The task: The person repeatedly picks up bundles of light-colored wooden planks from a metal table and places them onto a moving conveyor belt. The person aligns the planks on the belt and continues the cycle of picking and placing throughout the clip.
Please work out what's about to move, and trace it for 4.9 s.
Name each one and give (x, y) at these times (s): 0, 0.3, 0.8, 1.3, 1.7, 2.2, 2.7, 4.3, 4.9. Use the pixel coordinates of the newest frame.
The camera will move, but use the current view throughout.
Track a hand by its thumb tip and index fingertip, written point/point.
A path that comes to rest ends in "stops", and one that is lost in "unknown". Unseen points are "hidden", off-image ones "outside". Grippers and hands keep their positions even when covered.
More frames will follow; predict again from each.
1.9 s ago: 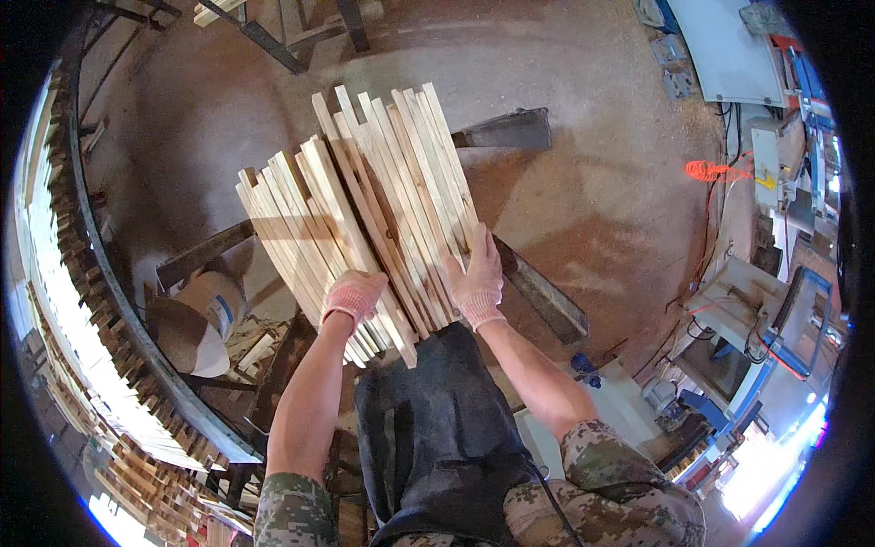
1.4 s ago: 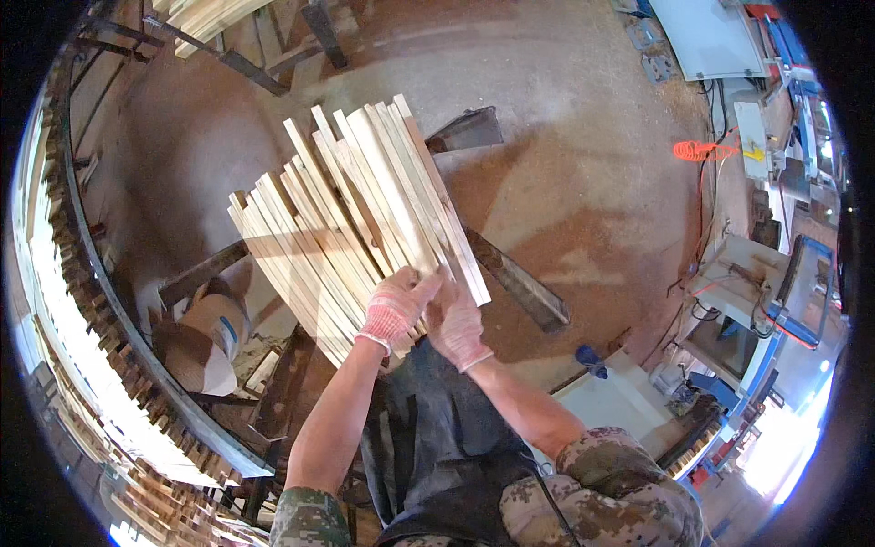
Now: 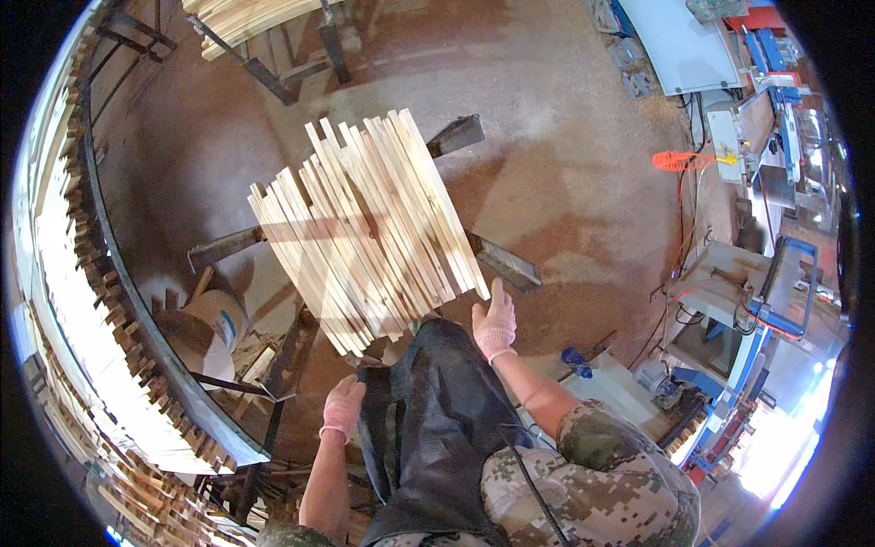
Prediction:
wide bundle of wooden planks: hidden (149, 424) (149, 424) (149, 424) (152, 422) (145, 422) (148, 431) (176, 467) (239, 533)
left hand: (364, 384)/(361, 379) (351, 429)/(353, 423) (355, 447)/(360, 443) (256, 470)/(258, 462) (217, 453)/(222, 447) (207, 452)/(213, 451) (214, 464)/(219, 464) (235, 490)/(239, 484) outside
right hand: (475, 305)/(495, 279) (472, 311)/(484, 292) (406, 377)/(414, 364) (205, 405)/(191, 371) (139, 329)/(138, 296) (140, 321)/(140, 291) (145, 361)/(138, 343) (155, 379)/(161, 365) (173, 472)/(176, 466)

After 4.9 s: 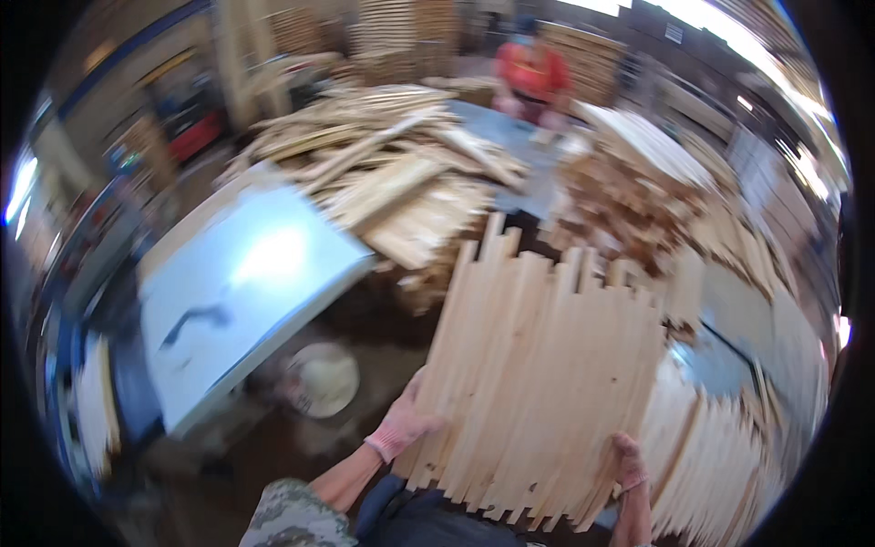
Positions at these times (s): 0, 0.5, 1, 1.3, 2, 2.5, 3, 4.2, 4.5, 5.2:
wide bundle of wooden planks: (537, 376) (265, 349) (215, 344) (189, 341) (143, 369) (140, 368) (151, 382) (152, 375) (106, 300) (106, 300)
small bundle of wooden planks: hidden hidden hidden hidden (163, 339) (159, 337) (160, 318) (187, 314) stops
left hand: (445, 422)/(429, 369) (232, 402)/(217, 369) (180, 378)/(174, 377) (151, 361)/(141, 374) (127, 402)/(114, 405) (130, 404)/(118, 396) (129, 417)/(116, 405) unknown
right hand: (615, 439)/(609, 439) (381, 353)/(382, 350) (266, 313)/(269, 306) (222, 309)/(226, 301) (150, 346)/(167, 327) (146, 344)/(152, 313) (147, 330)/(150, 302) (155, 344)/(165, 329) (150, 343)/(160, 328) (162, 387)/(167, 368)

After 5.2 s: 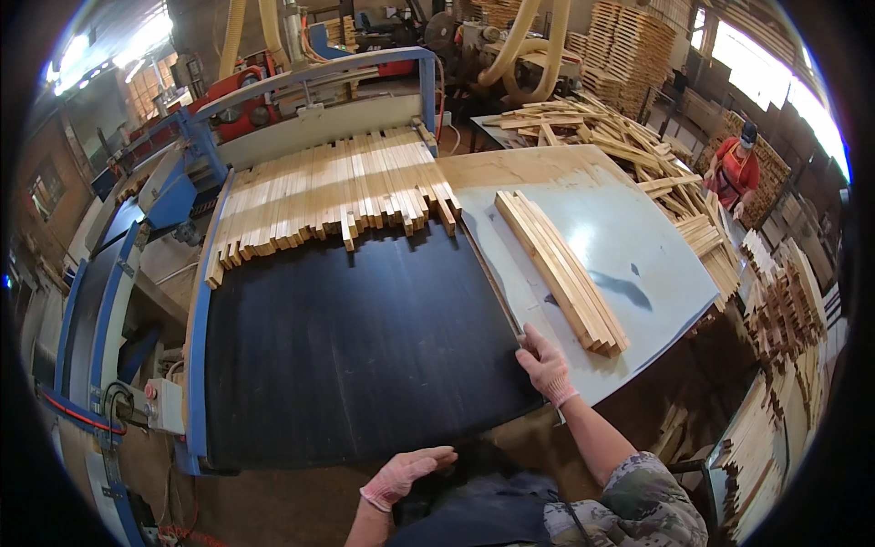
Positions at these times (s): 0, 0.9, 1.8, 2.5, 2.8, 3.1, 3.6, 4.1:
single long wooden plank: (492, 280) (497, 293) (462, 215) (546, 277) stops
left hand: (434, 458)/(450, 451) (463, 443)/(481, 434) (426, 367)/(436, 360) (568, 334)/(541, 300) (568, 335)/(542, 301) (573, 338)/(548, 305) (582, 338)/(554, 308) (580, 342)/(554, 311)
right hand: (522, 353)/(529, 328) (480, 285)/(486, 270) (493, 278)/(505, 283) (584, 376)/(603, 356) (608, 380)/(629, 358) (618, 332)/(633, 314) (571, 268)/(583, 273) (569, 269)/(580, 272)

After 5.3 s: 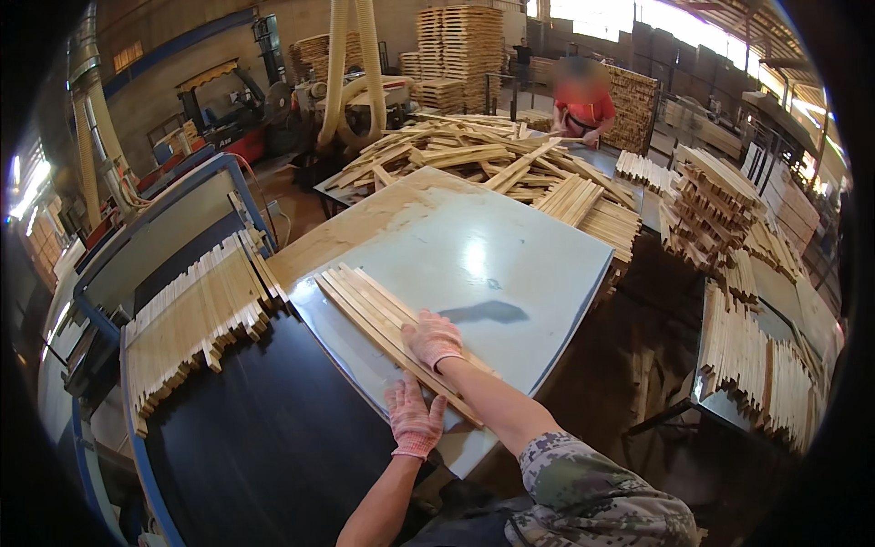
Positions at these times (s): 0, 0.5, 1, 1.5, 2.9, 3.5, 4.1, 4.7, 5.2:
small bundle of wooden planks: (410, 332) (410, 331) (398, 327) (438, 376) (172, 508) stops
single long wooden plank: (392, 347) (392, 348) (392, 347) (420, 399) hidden hidden hidden hidden hidden
left hand: (446, 397)/(406, 373) (447, 396)/(408, 372) (447, 383)/(403, 371) (462, 420)/(428, 413) outside (420, 523)/(412, 530) (520, 440)/(512, 446) (638, 369)/(629, 377) (697, 355)/(683, 345)
right hand: (408, 325)/(426, 322) (408, 325)/(427, 320) (406, 329)/(427, 316) (448, 383)/(465, 370) (224, 544)/(214, 530) (596, 494)/(596, 499) (604, 510)/(599, 514) (709, 425)/(718, 431) (731, 410)/(745, 405)

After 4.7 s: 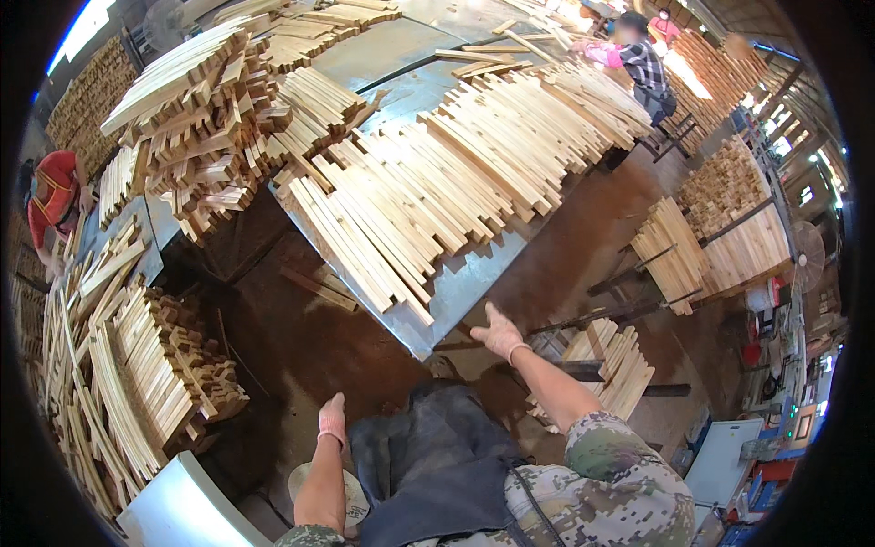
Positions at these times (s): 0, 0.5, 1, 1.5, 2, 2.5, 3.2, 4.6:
bundle of uneven wooden planks: (383, 212) (390, 222) (409, 255) (423, 268) (418, 290) (362, 315) outside hidden
left hand: (342, 396)/(348, 400) (364, 285)/(339, 291) (400, 336)/(374, 340) (392, 326)/(380, 331) (407, 345)/(396, 344) (374, 395)/(354, 391) outside unknown
right hand: (477, 332)/(494, 305) (477, 252)/(486, 221) (509, 304)/(516, 278) (482, 265)/(492, 248) (470, 268)/(481, 270) (425, 263)/(435, 263) outside/(242, 530) unknown

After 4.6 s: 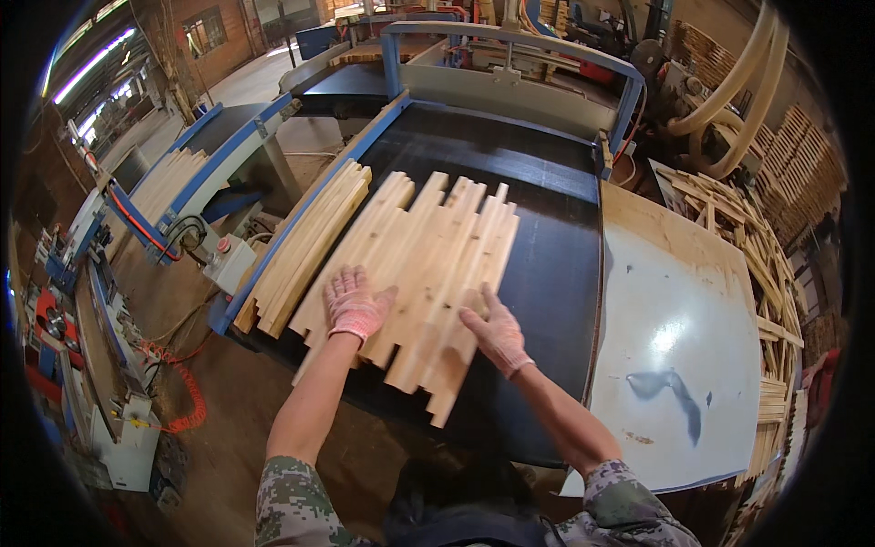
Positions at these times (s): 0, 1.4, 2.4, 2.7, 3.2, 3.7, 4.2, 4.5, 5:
left hand: (394, 289)/(357, 265) (683, 525)/(678, 521) (743, 510)/(736, 509) (747, 517)/(740, 515) unknown
right hand: (463, 312)/(491, 286) outside outside unknown

